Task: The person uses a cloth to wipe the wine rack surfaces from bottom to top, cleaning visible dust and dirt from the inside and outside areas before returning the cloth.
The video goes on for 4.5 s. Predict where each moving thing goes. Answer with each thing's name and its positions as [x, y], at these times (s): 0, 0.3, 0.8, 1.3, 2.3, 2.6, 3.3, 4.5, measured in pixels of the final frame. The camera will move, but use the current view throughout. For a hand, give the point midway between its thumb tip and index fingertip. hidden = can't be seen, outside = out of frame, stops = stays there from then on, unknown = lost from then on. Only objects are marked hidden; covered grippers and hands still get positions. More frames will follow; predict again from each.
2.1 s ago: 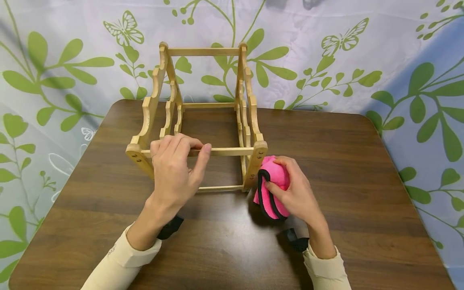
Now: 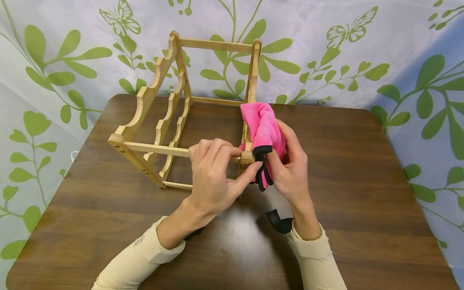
wooden wine rack: [197, 113] [197, 113] [198, 114] [201, 112] [219, 115] [222, 115] stops
pink cloth with black trim: [263, 139] [261, 137] [263, 135] [265, 136] [275, 138] [277, 136] [270, 145] [248, 148]
left hand: [254, 159] [250, 161] [248, 164] [243, 168] [226, 171] [218, 170] [222, 169] [211, 165]
right hand: [270, 133] [269, 132] [273, 131] [272, 131] [286, 131] [288, 130] [290, 140] [255, 148]

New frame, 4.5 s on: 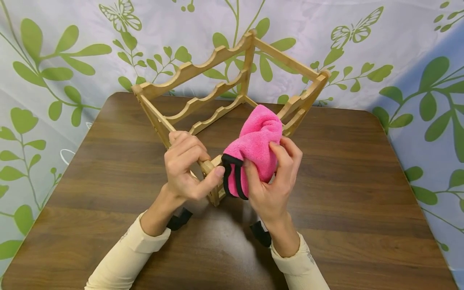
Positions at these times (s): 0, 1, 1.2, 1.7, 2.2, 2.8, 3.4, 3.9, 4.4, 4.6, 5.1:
wooden wine rack: [228, 113] [235, 114] [238, 115] [240, 115] [239, 114] [240, 116] [240, 116] [242, 114] [243, 113] [243, 113] [241, 110]
pink cloth with black trim: [254, 150] [256, 149] [258, 150] [271, 146] [280, 144] [315, 135] [350, 129] [330, 126] [318, 133] [311, 135] [292, 142]
left hand: [215, 167] [197, 157] [191, 155] [184, 150] [178, 146] [184, 147] [180, 129] [177, 124] [171, 118] [171, 116] [169, 112]
right hand: [261, 150] [266, 147] [268, 148] [283, 142] [292, 140] [329, 129] [371, 121] [351, 115] [338, 118] [332, 120] [310, 124]

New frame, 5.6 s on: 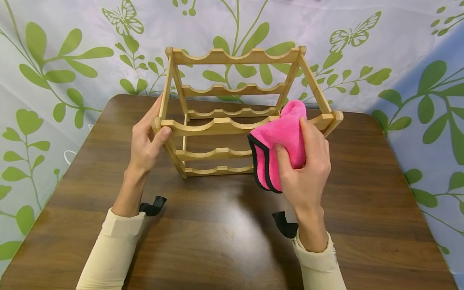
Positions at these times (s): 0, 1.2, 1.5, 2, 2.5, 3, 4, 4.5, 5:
pink cloth with black trim: [279, 143] [179, 126] [184, 126] [198, 127] [216, 128] [233, 136] [271, 146] [288, 147] [290, 151]
left hand: [168, 110] [165, 122] [166, 124] [165, 124] [161, 121] [155, 117] [154, 125] [156, 122] [156, 118]
right hand: [293, 131] [176, 135] [184, 133] [197, 136] [220, 137] [241, 144] [281, 145] [303, 146] [307, 147]

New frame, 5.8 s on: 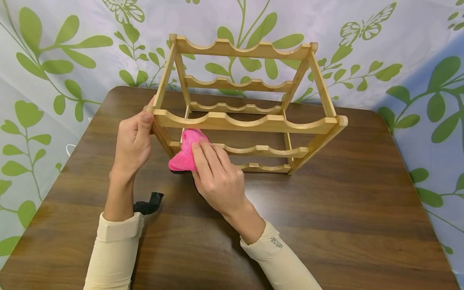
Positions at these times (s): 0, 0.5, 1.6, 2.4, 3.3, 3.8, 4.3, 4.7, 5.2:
pink cloth with black trim: [189, 151] [182, 150] [194, 149] [213, 148] [229, 150] [237, 150] [245, 154] [260, 154] [276, 153]
left hand: [159, 108] [159, 119] stops
right hand: [198, 152] [180, 143] [201, 144] [222, 145] [236, 148] [245, 148] [253, 146] [268, 148] [283, 152]

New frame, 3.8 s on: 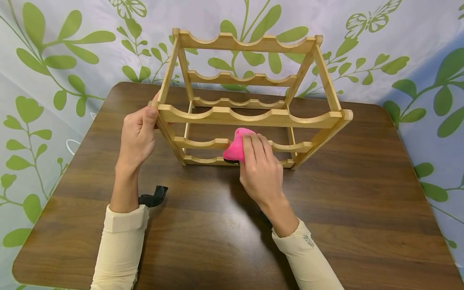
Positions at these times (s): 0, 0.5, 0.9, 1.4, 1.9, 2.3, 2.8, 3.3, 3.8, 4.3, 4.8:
pink cloth with black trim: [240, 146] [248, 150] [264, 149] [280, 149] [276, 153] [200, 163] [190, 159] [208, 157] [218, 159] [239, 160] [251, 161]
left hand: [163, 113] [163, 114] [163, 114] [164, 115] [165, 104] [163, 99] [170, 106] stops
right hand: [248, 144] [257, 141] [272, 143] [287, 147] [280, 152] [205, 169] [201, 160] [216, 159] [227, 162] [248, 162] [261, 163]

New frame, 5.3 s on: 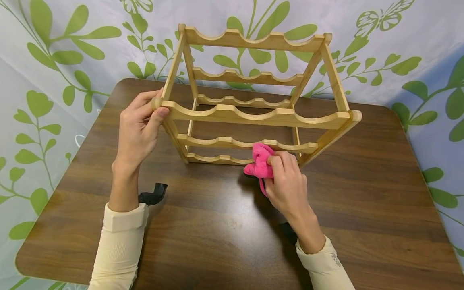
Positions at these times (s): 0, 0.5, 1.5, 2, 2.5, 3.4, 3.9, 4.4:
pink cloth with black trim: [262, 163] [284, 164] [244, 155] [183, 112] [182, 113] [198, 112] [211, 113] [231, 114]
left hand: [172, 105] [172, 105] [167, 109] [164, 112] stops
right hand: [272, 166] [297, 167] [261, 156] [186, 114] [185, 107] [199, 111] [215, 109] [236, 111]

